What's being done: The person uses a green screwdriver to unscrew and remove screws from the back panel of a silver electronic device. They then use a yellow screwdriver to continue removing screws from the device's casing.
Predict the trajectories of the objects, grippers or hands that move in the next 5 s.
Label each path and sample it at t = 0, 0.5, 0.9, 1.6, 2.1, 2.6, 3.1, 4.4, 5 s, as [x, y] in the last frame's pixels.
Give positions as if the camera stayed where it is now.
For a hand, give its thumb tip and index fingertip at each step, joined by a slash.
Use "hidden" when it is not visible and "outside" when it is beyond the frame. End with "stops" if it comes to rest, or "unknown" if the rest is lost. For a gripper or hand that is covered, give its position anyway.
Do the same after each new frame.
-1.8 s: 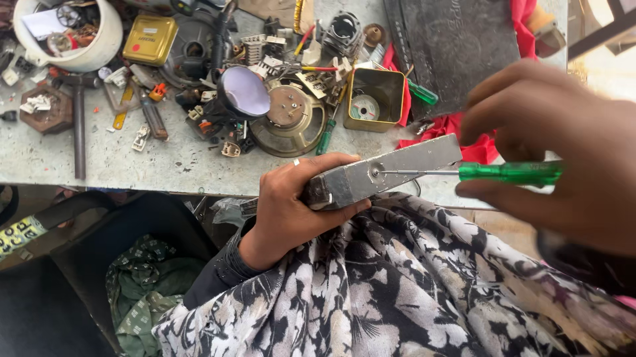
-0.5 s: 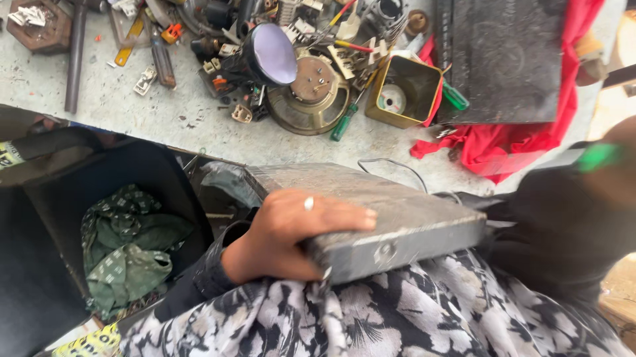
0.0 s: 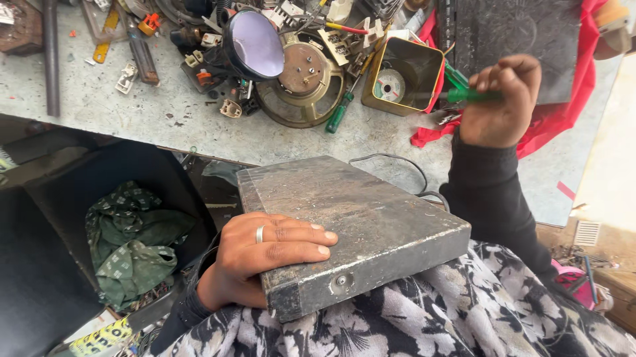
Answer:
flat silver-grey metal electronic device: [350, 230] [354, 221] [358, 212] [381, 195] [377, 201] [352, 215] [329, 213] [433, 191] [591, 216]
small green screwdriver with thin shaft: [455, 96] [422, 85] [413, 80] stops
small green screwdriver: [452, 73] [452, 73] [452, 73] [474, 66] [457, 45] [438, 86] stops
large green screwdriver with yellow collar: hidden hidden hidden hidden hidden hidden hidden [607, 126] outside
left hand: [319, 299]/[324, 251] [302, 265]/[310, 236] [316, 247]/[318, 220] [333, 247]/[337, 209] [335, 261]/[342, 224] [293, 253]/[309, 224] [318, 249]/[299, 197] [419, 237]/[400, 187] [554, 247]/[600, 207]
right hand: [506, 75]/[509, 64] [446, 81]/[463, 55] [432, 104]/[452, 79] [505, 99]/[501, 77] [490, 67]/[483, 45] [483, 116]/[487, 106] [447, 121]/[451, 102] [608, 151]/[618, 140] outside

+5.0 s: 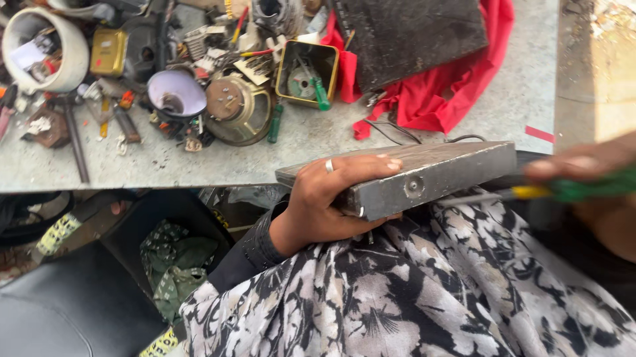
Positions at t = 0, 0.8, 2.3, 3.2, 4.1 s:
flat silver-grey metal electronic device: [412, 175] [432, 171] [393, 190] stops
large green screwdriver with yellow collar: [552, 191] [493, 103] [450, 125] [447, 128] [515, 121]
left hand: [393, 214]/[393, 168] [399, 206]/[399, 149] [392, 138]/[434, 95] [403, 146]/[412, 126] [421, 182]/[420, 164]
right hand: [609, 165]/[571, 148] [550, 79]/[549, 78] [490, 131]/[492, 101] [497, 121]/[492, 100] [554, 109]/[507, 112]

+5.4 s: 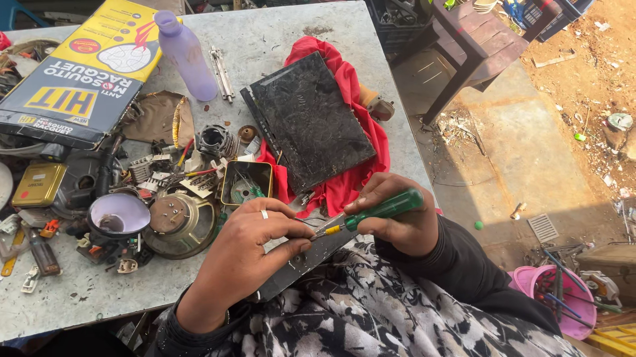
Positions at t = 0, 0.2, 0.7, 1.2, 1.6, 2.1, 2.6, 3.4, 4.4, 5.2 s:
large green screwdriver with yellow collar: [358, 220] [354, 223] [378, 197] [374, 211] [366, 219] [346, 215] [332, 238] [328, 230] [349, 225] [326, 233]
left hand: [306, 248]/[309, 234] [308, 250]/[311, 235] [290, 224]/[293, 211] [296, 216]/[297, 209] [312, 231]/[314, 219] [323, 249]/[326, 232] [316, 253]/[321, 239] [315, 245]/[319, 230] [329, 241]/[334, 227] [316, 244]/[320, 231]
right hand: [359, 228]/[365, 206] [359, 234]/[363, 207] [364, 215]/[358, 202] [355, 229]/[353, 213] [346, 241]/[345, 224] [365, 230]/[346, 196] [420, 206]/[390, 243] [396, 202]/[363, 217] [441, 204]/[403, 210] [397, 230]/[360, 231]

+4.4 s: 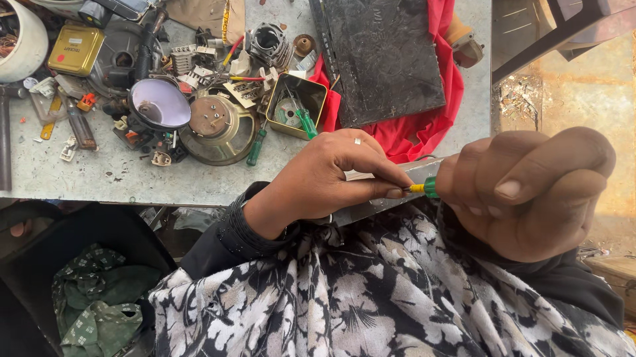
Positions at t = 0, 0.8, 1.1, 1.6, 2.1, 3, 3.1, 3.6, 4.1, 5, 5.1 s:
flat silver-grey metal electronic device: [383, 198] [383, 198] [383, 198] [383, 198] [388, 177] [394, 188] [395, 189] [400, 204] [397, 208] [399, 191] [393, 191]
large green screwdriver with yellow collar: [432, 187] [405, 191] [394, 192] [394, 188] [424, 173] [439, 184] [439, 186] [416, 183] [407, 185] [416, 173] [428, 166]
left hand: [395, 197]/[407, 183] [377, 198]/[387, 184] [371, 199]/[371, 187] [360, 187]/[360, 176] [382, 186]/[371, 146] [376, 157]/[387, 146] [373, 157]/[384, 146] [383, 192]/[393, 171] [378, 187]/[390, 171] [380, 163]/[390, 151] [374, 156]/[387, 138]
right hand: [596, 194]/[522, 188] [531, 216]/[464, 202] [509, 183]/[448, 197] [506, 175]/[453, 195] [555, 164]/[496, 187] outside/[529, 240] outside/[525, 242] [554, 231]/[494, 237] [528, 230]/[479, 234] [546, 204]/[477, 213] [579, 167]/[495, 185]

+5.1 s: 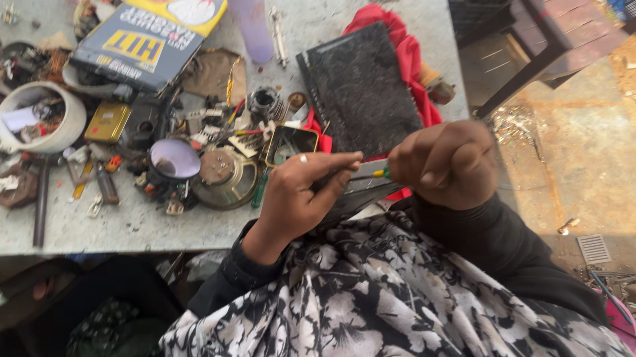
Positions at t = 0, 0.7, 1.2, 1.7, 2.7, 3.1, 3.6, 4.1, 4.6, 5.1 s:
flat silver-grey metal electronic device: [358, 193] [298, 201] [285, 206] [278, 206] [286, 197] [294, 200] [289, 202] [284, 194] [276, 197] [251, 205]
large green screwdriver with yellow collar: [386, 174] [345, 173] [258, 174] [289, 175] [305, 162] [298, 176] [299, 179] [314, 174] [343, 165] [283, 150]
left hand: [347, 173]/[356, 158] [268, 200]/[260, 171] [252, 194]/[245, 169] [142, 162]/[162, 137] [248, 177]/[264, 149] [277, 188]/[288, 150] [261, 189]/[267, 172] [271, 195]/[252, 146] [270, 209]/[256, 181] [267, 215]/[254, 185]
right hand: [480, 155]/[434, 180] [373, 173]/[367, 157] [287, 188]/[270, 163] [307, 191]/[295, 165] [332, 177]/[319, 152] [327, 186]/[307, 165] [323, 192]/[314, 170] [334, 184]/[340, 151] [376, 118]/[361, 117] [280, 117]/[300, 97]

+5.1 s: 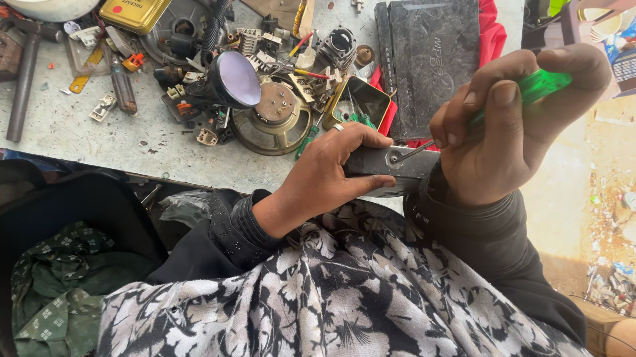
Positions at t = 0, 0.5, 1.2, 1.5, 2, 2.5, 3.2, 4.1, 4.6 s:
large green screwdriver with yellow collar: [475, 121] [477, 120] [458, 142] [446, 147] [434, 140] [437, 135] [440, 129] [434, 146] [432, 150]
left hand: [391, 183]/[384, 146] [391, 184]/[384, 145] [413, 182]/[417, 140] [421, 165]/[432, 139] [414, 157]/[420, 138] stops
right hand: [508, 84]/[548, 68] [514, 87]/[553, 69] [484, 117]/[522, 106] [469, 136]/[511, 119] [454, 122]/[491, 105] [449, 118]/[485, 102] [446, 114]/[480, 95] [554, 131]/[499, 123] [526, 135]/[500, 131]

